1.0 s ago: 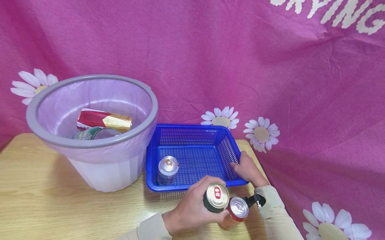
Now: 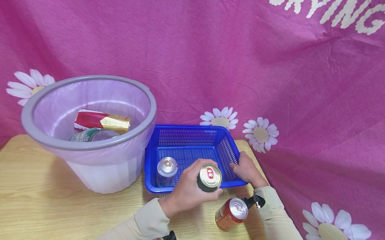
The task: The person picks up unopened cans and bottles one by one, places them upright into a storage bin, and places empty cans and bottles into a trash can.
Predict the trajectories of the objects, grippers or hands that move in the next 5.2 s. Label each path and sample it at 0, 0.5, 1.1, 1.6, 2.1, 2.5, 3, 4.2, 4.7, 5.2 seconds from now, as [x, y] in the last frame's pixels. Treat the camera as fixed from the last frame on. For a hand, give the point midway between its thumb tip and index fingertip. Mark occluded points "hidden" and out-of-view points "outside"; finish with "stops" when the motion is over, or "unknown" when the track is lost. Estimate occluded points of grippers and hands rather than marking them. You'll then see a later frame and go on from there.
dark green can with gold lid and red tab: [208, 179] [204, 165] [205, 160] [205, 162] [203, 162] [202, 162] [199, 164] [196, 166] stops
left hand: [221, 176] [216, 164] [214, 160] [214, 162] [212, 162] [212, 163] [209, 165] [205, 168] stops

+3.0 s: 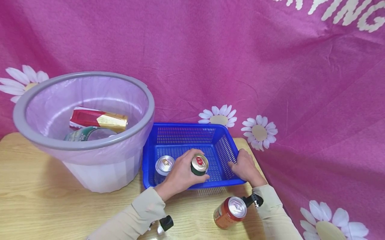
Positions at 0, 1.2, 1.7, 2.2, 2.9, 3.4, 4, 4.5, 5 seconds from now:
dark green can with gold lid and red tab: [199, 166] [195, 167] [195, 168] [194, 168] [195, 170] [194, 169] [188, 170] stops
left hand: [208, 164] [204, 167] [203, 167] [203, 167] [202, 168] [202, 164] [204, 161] [208, 161] [218, 170]

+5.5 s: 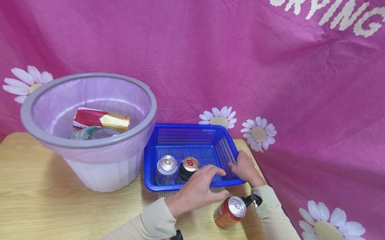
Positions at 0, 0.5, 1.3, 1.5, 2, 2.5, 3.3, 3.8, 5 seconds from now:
red can with silver lid: [230, 212] [230, 212] [230, 212] [230, 212] [230, 212] [236, 205] [235, 204] [235, 205] [232, 207]
left hand: [228, 180] [238, 192] [244, 200] [246, 202] [245, 203] [245, 204] [246, 206] [243, 205] [240, 207]

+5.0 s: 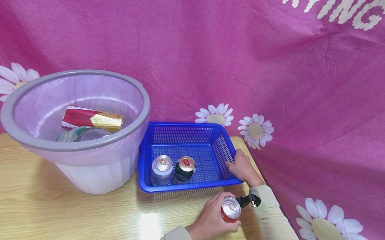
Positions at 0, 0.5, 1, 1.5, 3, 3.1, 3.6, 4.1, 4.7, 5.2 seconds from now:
red can with silver lid: [229, 211] [229, 212] [228, 212] [228, 213] [226, 208] [226, 207] [228, 202] [228, 199] [226, 188] [223, 179]
left hand: [237, 206] [237, 208] [236, 209] [235, 210] [234, 204] [234, 204] [236, 199] [237, 194] [236, 186] [233, 176]

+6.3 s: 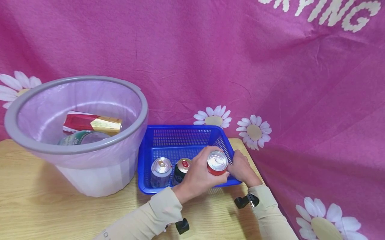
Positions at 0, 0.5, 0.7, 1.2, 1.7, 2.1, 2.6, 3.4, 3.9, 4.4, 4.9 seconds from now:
left hand: [226, 161] [223, 159] [222, 159] [222, 161] [221, 163] [221, 165] [220, 166] [219, 167] stops

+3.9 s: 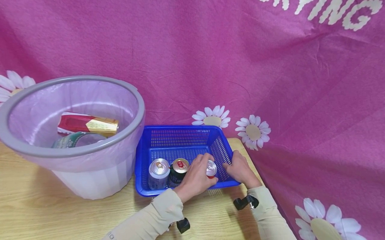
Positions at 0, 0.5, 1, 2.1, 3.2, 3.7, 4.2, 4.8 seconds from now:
left hand: [216, 168] [216, 169] [216, 169] [215, 168] [214, 163] [218, 159] [216, 156] [201, 158]

